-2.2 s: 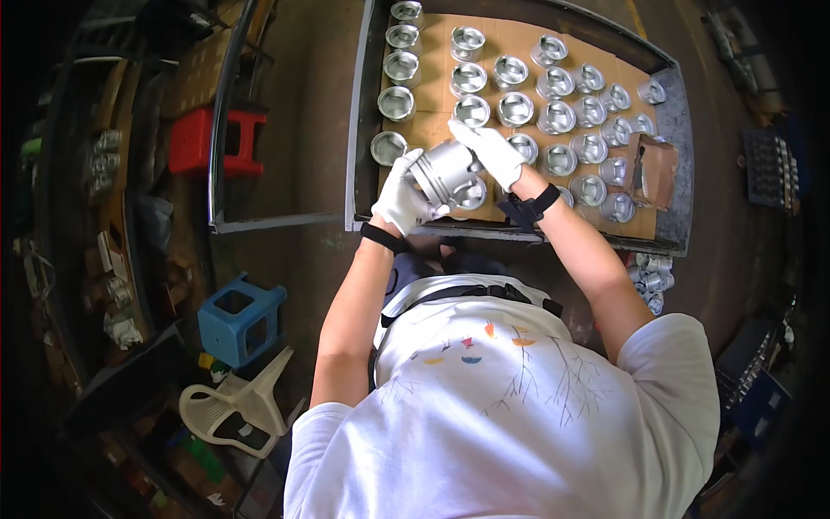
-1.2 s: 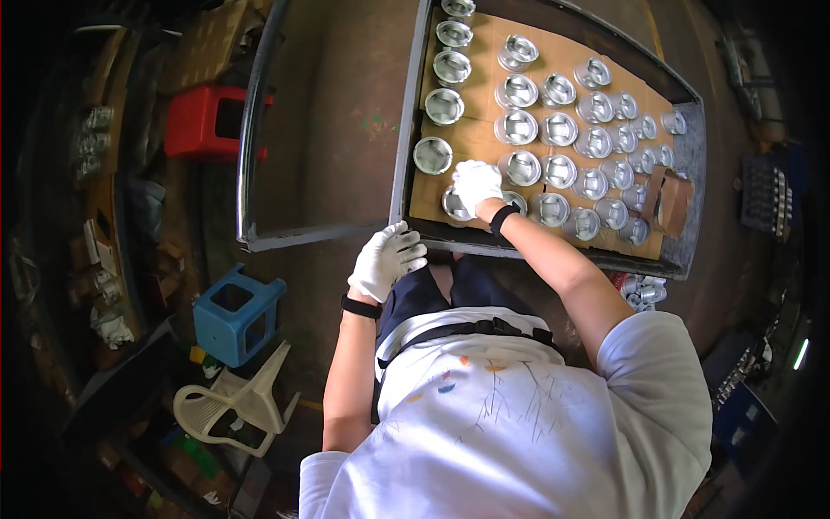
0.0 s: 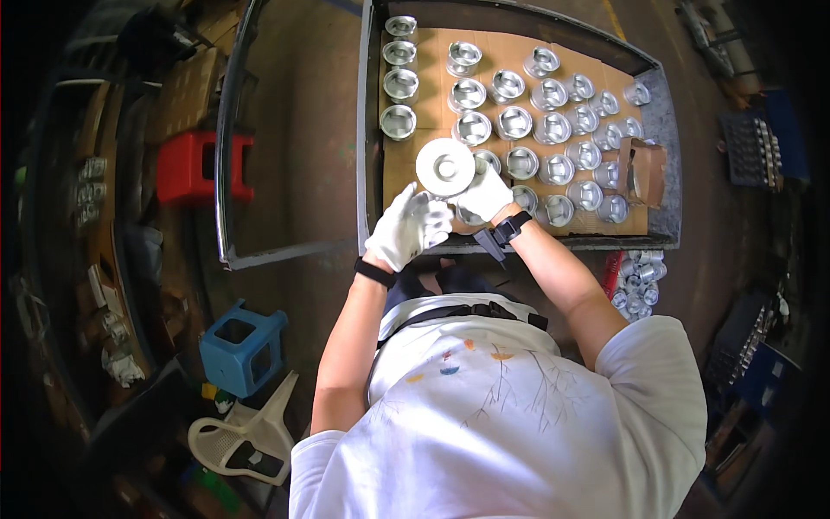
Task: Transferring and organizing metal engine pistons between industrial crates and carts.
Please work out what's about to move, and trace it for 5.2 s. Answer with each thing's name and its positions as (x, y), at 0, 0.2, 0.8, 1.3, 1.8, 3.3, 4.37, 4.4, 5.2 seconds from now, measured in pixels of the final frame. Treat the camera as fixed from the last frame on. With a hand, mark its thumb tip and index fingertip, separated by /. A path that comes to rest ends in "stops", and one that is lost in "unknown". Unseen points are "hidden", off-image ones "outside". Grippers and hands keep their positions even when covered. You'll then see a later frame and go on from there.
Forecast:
silver metal piston: (445, 167) (441, 180) (445, 181) (460, 192) (460, 191) (451, 182) (438, 190) (437, 190) (455, 196)
left hand: (410, 186)/(442, 196) (414, 167)/(454, 170) (434, 172)/(460, 171) (453, 198)/(434, 167) (447, 194)/(434, 172) (427, 186)/(428, 177) (410, 179)/(431, 176) (409, 179)/(431, 176) (424, 180)/(440, 178)
right hand: (443, 196)/(443, 175) (455, 196)/(444, 183) (470, 186)/(467, 192) (481, 180)/(467, 177) (475, 173)/(472, 173) (468, 168)/(451, 174) (466, 195)/(470, 190) (470, 197)/(474, 190) (457, 162)/(452, 174)

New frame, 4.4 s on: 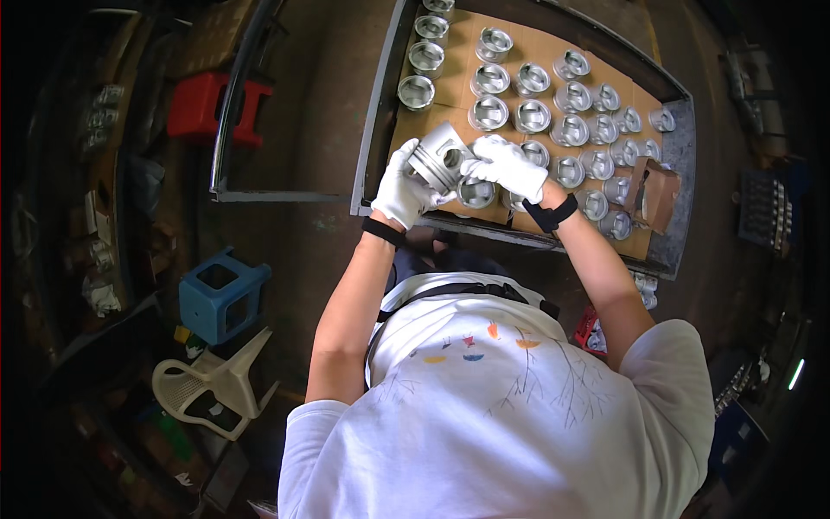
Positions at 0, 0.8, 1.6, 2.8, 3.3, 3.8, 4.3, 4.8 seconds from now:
silver metal piston: (440, 158) (457, 169) (439, 155) (438, 144) (432, 147) hidden hidden hidden
silver metal piston: (415, 92) (415, 92) (415, 92) (415, 92) (419, 93) (433, 119) (434, 131) (434, 141)
left hand: (414, 142)/(437, 145) (428, 147)/(445, 149) (411, 133)/(446, 149) (365, 178)/(378, 174) (347, 170)/(362, 168) (380, 150)/(396, 150) (410, 123)/(445, 138) (412, 122)/(439, 128)
right hand: (472, 172)/(477, 167) (465, 137)/(459, 149) (473, 157)/(468, 163) (442, 141)/(448, 146) (425, 108)/(426, 106) (456, 127)/(455, 120) (440, 159)/(435, 145) (453, 162)/(446, 147)

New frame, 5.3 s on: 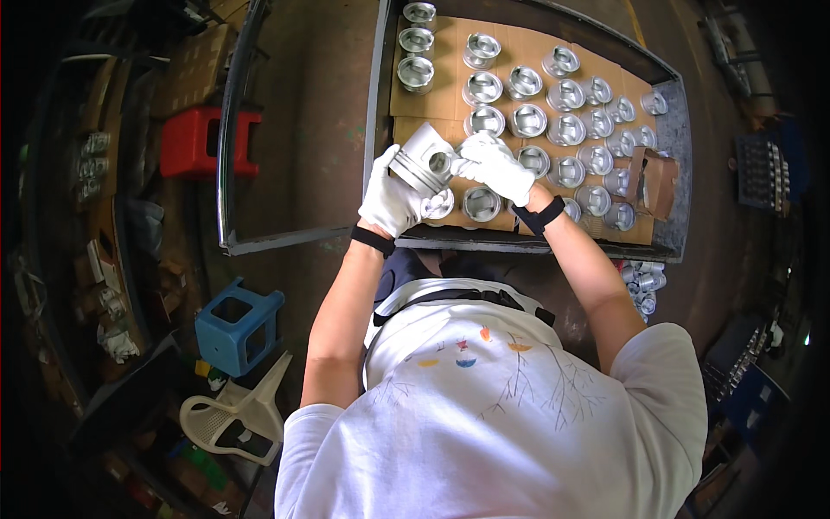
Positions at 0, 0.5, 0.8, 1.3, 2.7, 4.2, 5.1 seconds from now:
silver metal piston: hidden hidden hidden hidden (435, 159) (465, 169) (437, 168)
silver metal piston: (424, 161) (436, 167) (429, 170) (429, 144) (439, 114) stops
left hand: (397, 148)/(439, 148) (406, 151)/(429, 151) (402, 150)/(438, 157) (402, 156)/(422, 159) (359, 198)/(374, 198) (372, 209)/(389, 207) (404, 155)/(433, 153)
right hand: (458, 172)/(457, 160) (443, 144)/(439, 154) (455, 136)/(455, 152) (455, 143)/(451, 148) (448, 161)/(441, 159) (476, 151)/(466, 153) (431, 147)/(424, 152)

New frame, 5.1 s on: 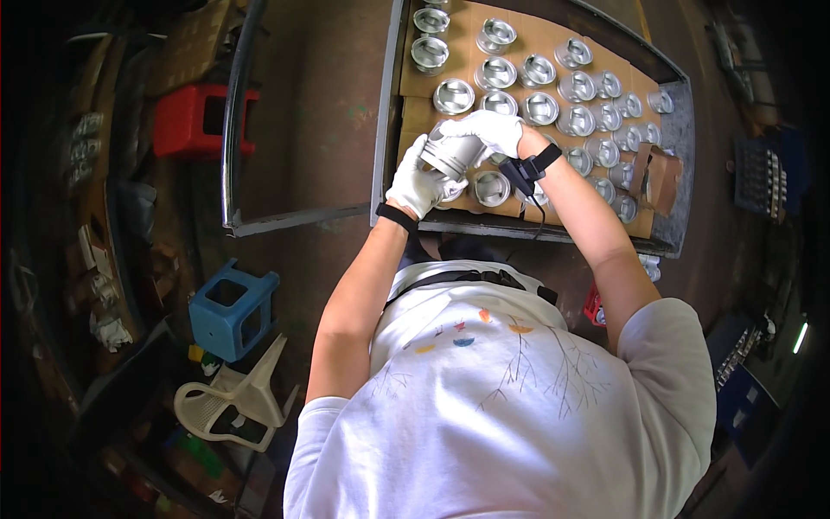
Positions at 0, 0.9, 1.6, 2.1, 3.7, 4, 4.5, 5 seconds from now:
silver metal piston: (453, 151) (448, 144) (452, 148) (448, 149) (551, 195) (572, 198) (597, 183) (618, 169)
small flat gray scraper: hidden hidden hidden hidden (658, 190) (658, 190) (666, 182) (673, 174)
left hand: (420, 135)/(448, 135) (416, 129)/(447, 128) (426, 133)/(452, 140) (425, 135)/(447, 138) (548, 171)/(561, 178) (568, 177)/(576, 189) (588, 168)/(592, 173) (613, 157)/(614, 161)
right hand: (450, 129)/(440, 133) (460, 125)/(454, 129) (453, 107)/(449, 114) (462, 137)/(457, 137) (565, 199)/(563, 193) (612, 212)/(605, 207) (638, 188)/(639, 187) (668, 181)/(666, 184)

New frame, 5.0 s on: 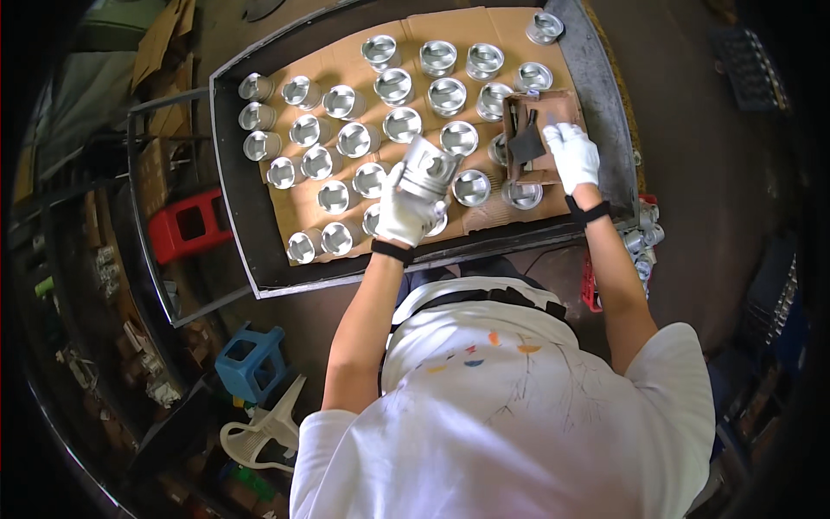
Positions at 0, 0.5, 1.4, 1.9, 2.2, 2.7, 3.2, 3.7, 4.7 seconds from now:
silver metal piston: (428, 170) (429, 153) (424, 154) (423, 155) (425, 156) (425, 158) (426, 159) (426, 160) (433, 165)
small flat gray scraper: (551, 121) (444, 168) (437, 165) (439, 165) (440, 167) (442, 169) (442, 170) (443, 171) (474, 135)
left hand: (400, 166)/(427, 159) (408, 154)/(431, 151) (407, 158)/(426, 153) (408, 157)/(428, 152) (409, 158)/(429, 153) (409, 160)/(428, 154) (410, 162)/(428, 155) (410, 163)/(430, 156) (405, 148)/(446, 148)
right hand: (548, 135)/(554, 137) (452, 198)/(444, 185) (441, 191)/(441, 184) (442, 191)/(442, 184) (444, 193)/(443, 186) (444, 194)/(444, 187) (444, 196)/(443, 188) (445, 196)/(444, 189) (459, 159)/(471, 153)

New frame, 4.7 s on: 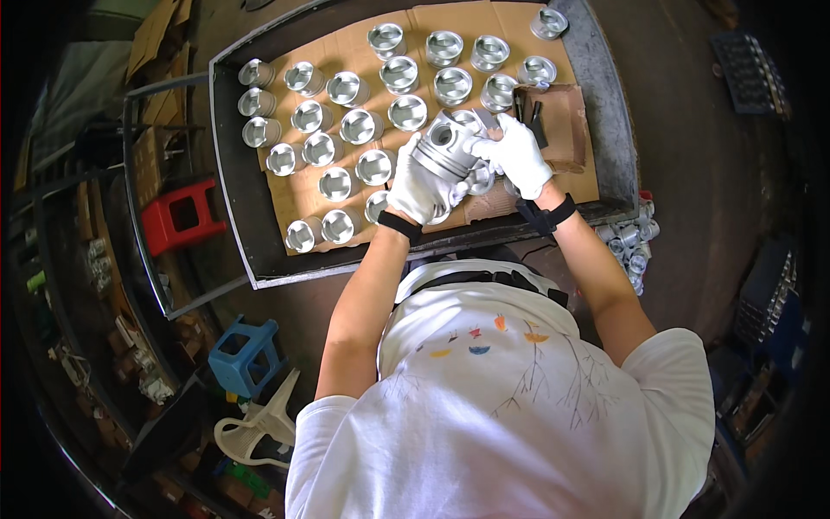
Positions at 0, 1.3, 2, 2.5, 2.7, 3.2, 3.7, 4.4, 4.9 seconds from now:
silver metal piston: (447, 148) (442, 145) (388, 170) (269, 212) (291, 196) (275, 195) stops
silver metal piston: (283, 158) (283, 158) (283, 158) (283, 158) (283, 158) (284, 160) (267, 157) (263, 195) (273, 192)
small flat gray scraper: (488, 121) (560, 127) hidden hidden hidden hidden hidden hidden hidden
left hand: (417, 132)/(458, 133) (410, 134)/(443, 134) (356, 157)/(393, 149) (262, 224)/(281, 213) (243, 243)/(262, 237) (247, 243)/(263, 239) (241, 238)/(255, 234) (242, 206)/(269, 199) (250, 197)/(279, 185)
right hand: (472, 144)/(483, 139) (553, 135)/(558, 132) (428, 142)/(419, 138) (292, 199)/(295, 202) (302, 188)/(310, 187) (296, 177)/(300, 165) (279, 155)/(279, 151) (285, 184)/(276, 180) (297, 176)/(285, 171)

